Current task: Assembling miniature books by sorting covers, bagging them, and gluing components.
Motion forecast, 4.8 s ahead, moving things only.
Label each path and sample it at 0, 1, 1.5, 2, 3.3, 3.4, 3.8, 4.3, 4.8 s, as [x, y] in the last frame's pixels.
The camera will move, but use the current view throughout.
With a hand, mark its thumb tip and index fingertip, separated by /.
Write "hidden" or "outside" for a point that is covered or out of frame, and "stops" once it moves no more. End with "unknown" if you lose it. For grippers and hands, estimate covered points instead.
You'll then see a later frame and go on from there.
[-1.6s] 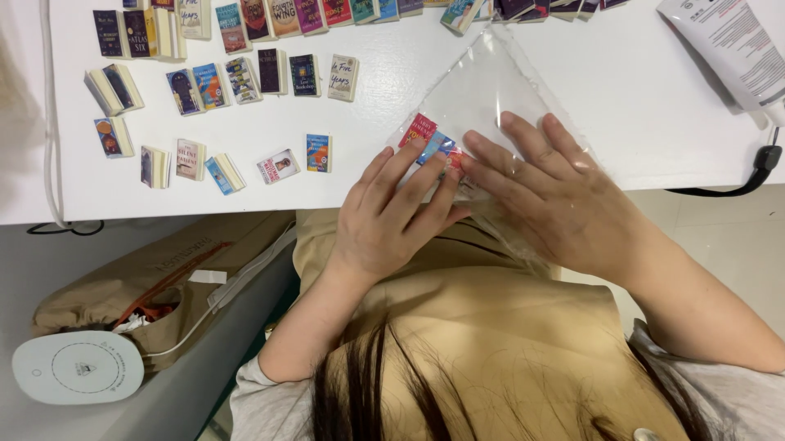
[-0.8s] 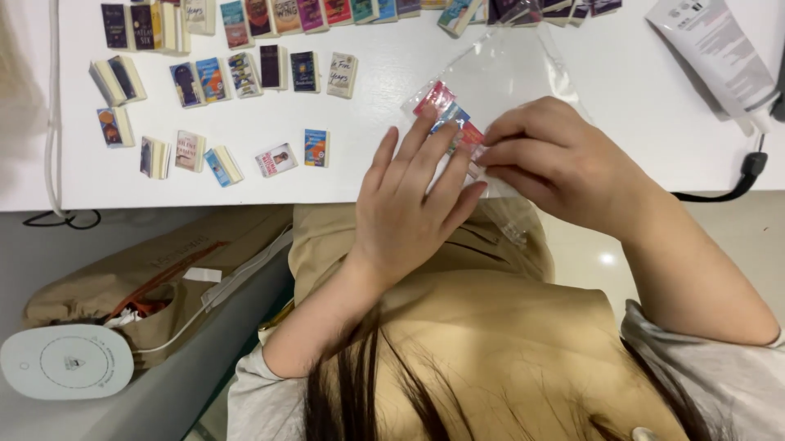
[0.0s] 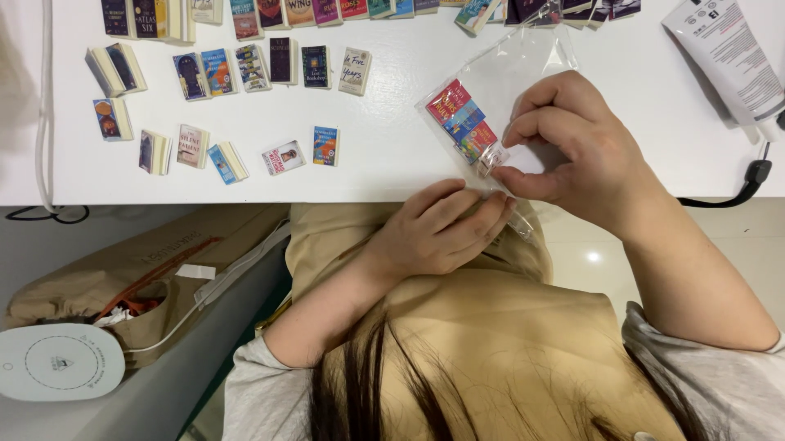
clear plastic bag with mini books: [509, 120] [516, 122] [519, 140] [520, 135] [533, 140] [527, 149] [515, 113] [530, 104] [524, 109]
left hand: [494, 220]/[510, 201] [496, 220]/[513, 198] [519, 262]/[492, 182] [497, 193]/[488, 150] [491, 181]/[474, 154] [490, 181]/[475, 158] [486, 176]/[477, 163] [476, 184]/[484, 151] [465, 162]/[488, 145]
right hand: [493, 168]/[508, 141] [515, 151]/[510, 150] [513, 122]/[505, 119] [511, 135]/[500, 127] [545, 121]/[588, 56] [545, 129]/[568, 100] [529, 83]/[541, 70] [499, 180]/[502, 134] [536, 132]/[522, 121]

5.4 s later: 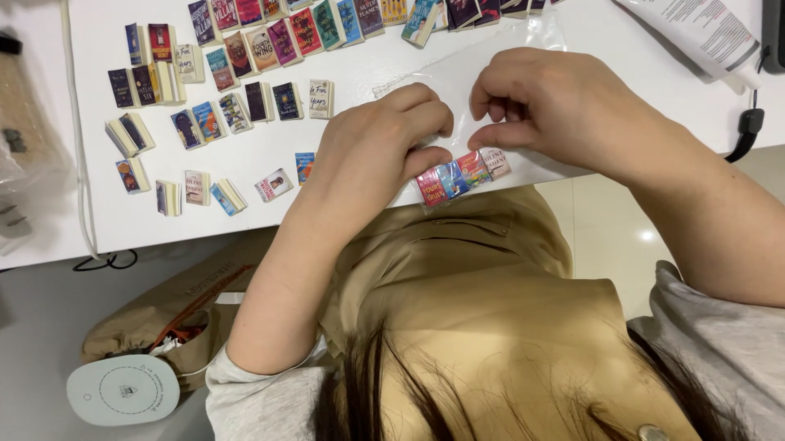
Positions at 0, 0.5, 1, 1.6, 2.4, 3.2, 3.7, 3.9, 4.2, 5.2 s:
clear plastic bag with mini books: [469, 108] [475, 111] [483, 111] [486, 122] [498, 121] [502, 117] [493, 116] [479, 127] stops
left hand: [447, 156]/[438, 137] [451, 155]/[452, 112] [451, 158]/[455, 102] [428, 138]/[457, 117] [433, 130]/[469, 106] [464, 113]/[425, 134] [435, 133]/[464, 111] [450, 120]/[469, 83] [507, 227]/[509, 151] [477, 223]/[486, 175]
right hand: [475, 143]/[482, 115] [491, 137]/[478, 124] [484, 198]/[475, 162] [437, 216]/[438, 177] [439, 198]/[431, 180] [416, 223]/[430, 173] [426, 242]/[426, 172] [489, 206]/[487, 119] [591, 223]/[582, 66] [541, 198]/[527, 65]

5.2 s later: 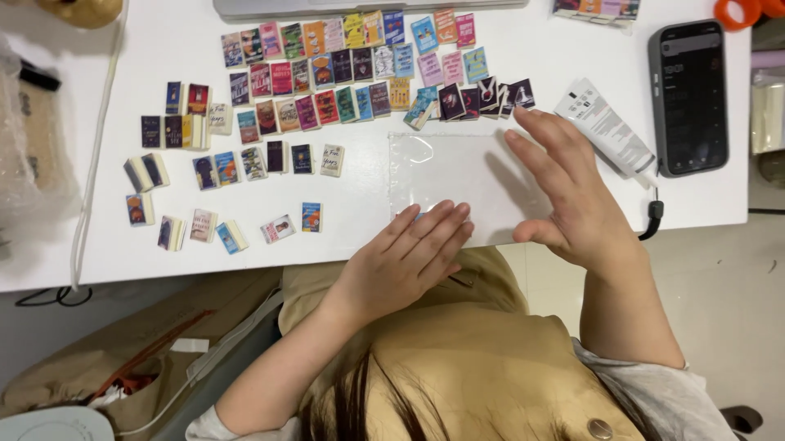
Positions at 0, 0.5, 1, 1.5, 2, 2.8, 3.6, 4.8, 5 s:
yellow miniature book: [196, 131] [196, 131] [196, 131] [196, 131] [196, 131] [190, 135] [264, 235] [348, 277] [345, 276]
left hand: [462, 261]/[472, 220] [443, 255]/[466, 224] [390, 263]/[379, 231] [145, 262]/[121, 215] [90, 248]/[78, 172] [137, 221]/[93, 192] [245, 244]/[246, 241] [327, 283]/[338, 268] [323, 279]/[341, 262]
right hand: [520, 237]/[509, 138] [488, 221]/[473, 114] [410, 51]/outside outside [322, 35]/[305, 21] [198, 155]/[177, 123] [275, 247]/[252, 192] [383, 270]/[360, 283] [361, 279]/[346, 290]

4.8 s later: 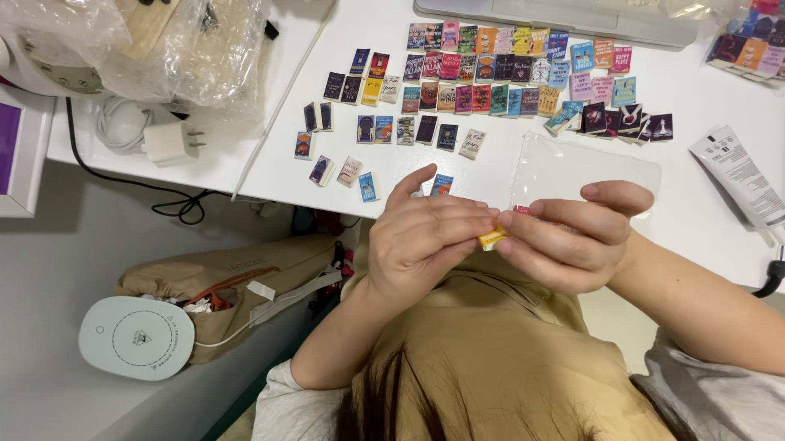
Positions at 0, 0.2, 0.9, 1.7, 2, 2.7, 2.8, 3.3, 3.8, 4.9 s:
yellow miniature book: [493, 236] [491, 235] [493, 228] [550, 190] [616, 186] [648, 222] [647, 225] [636, 232] [634, 231] [624, 211]
orange-handled scissors: hidden hidden hidden outside outside [763, 235] [747, 238] [721, 238] [719, 238] outside
left hand: [478, 235]/[491, 225] [476, 231]/[491, 221] [491, 219]/[494, 220] [546, 198]/[551, 183] [592, 192]/[610, 178] [639, 225]/[651, 227] [640, 230]/[649, 232] [630, 235]/[641, 241] [626, 236]/[639, 242] [619, 222]/[624, 208]
right hand: [530, 237]/[505, 244] [509, 239]/[491, 246] [521, 226]/[522, 230] outside outside [774, 232]/outside [775, 229]/outside [732, 221]/outside [725, 226]/outside outside

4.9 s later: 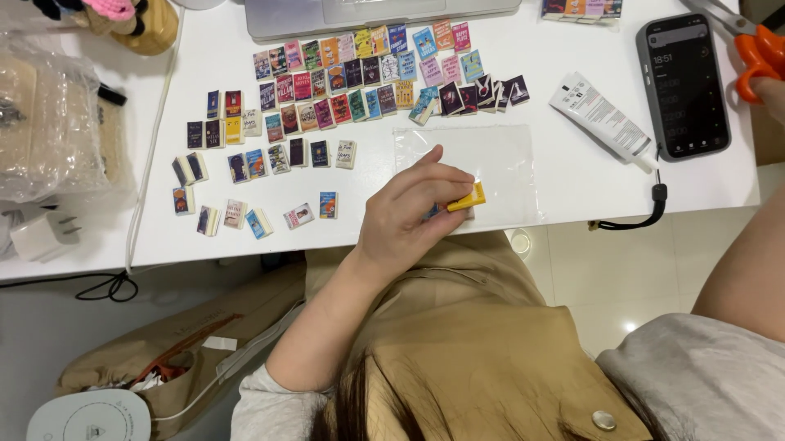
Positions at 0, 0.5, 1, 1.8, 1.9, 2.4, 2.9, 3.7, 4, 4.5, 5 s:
yellow miniature book: [467, 197] [459, 199] [462, 195] [451, 177] [418, 166] [498, 183] [500, 179] [504, 172] stops
orange-handled scissors: [746, 33] [724, 10] [716, 10] hidden hidden hidden hidden hidden hidden hidden hidden
B-7000 glue tube: [601, 119] [601, 119] [601, 119] [601, 119] [601, 119] [632, 116] [648, 158] [668, 236] [679, 232] [709, 243] [719, 238]
small white glue cap: [648, 163] [648, 163] [648, 163] hidden hidden hidden [570, 187] [610, 249] [612, 249] [640, 253] [662, 232]
left hand: [471, 207]/[469, 193] [463, 203]/[461, 187] [466, 195]/[460, 191] [462, 180]/[466, 161] [438, 159]/[438, 139] [509, 193]/[507, 176] [581, 194]/[550, 191] [618, 255]/[578, 255] [613, 271]/[586, 257] [637, 248]/[613, 287] [642, 245]/[607, 284]
right hand: [741, 80]/[748, 66] [728, 39]/[744, 9] [710, 17]/[702, 50] [558, 136]/[567, 121] [584, 136]/[595, 103] [622, 133]/[626, 127] [643, 162]/[644, 141] [739, 222]/[706, 228] [745, 225]/[710, 229] [779, 257]/[746, 265] [783, 247]/[754, 252]

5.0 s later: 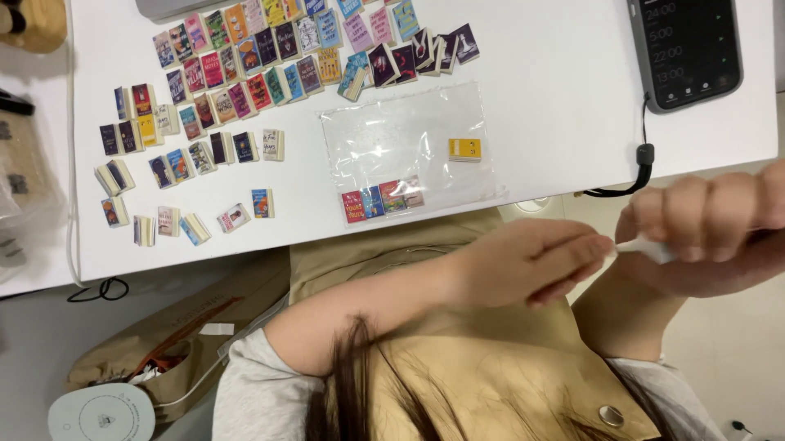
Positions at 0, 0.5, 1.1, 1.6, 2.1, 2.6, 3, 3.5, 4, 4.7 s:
yellow miniature book: [465, 149] [467, 151] [469, 152] [489, 163] [499, 205] stops
B-7000 glue tube: [699, 239] outside outside [768, 151] [714, 139] [676, 147] [684, 158] [680, 156] [697, 161] [697, 156]
small white glue cap: [607, 250] [549, 116] [514, 68] stops
left hand: [609, 243]/[572, 285] [500, 115]/[507, 121] [465, 170]/[453, 155] [499, 180]/[497, 147] [507, 222]/[508, 178] [494, 216]/[492, 194] stops
right hand: outside/[764, 233] outside outside/[723, 125] [676, 170]/[623, 122] [641, 186]/[564, 167] [606, 182]/[547, 169] [597, 182]/[541, 172] [598, 181]/[540, 170] [606, 184]/[545, 170] [603, 179]/[548, 166]

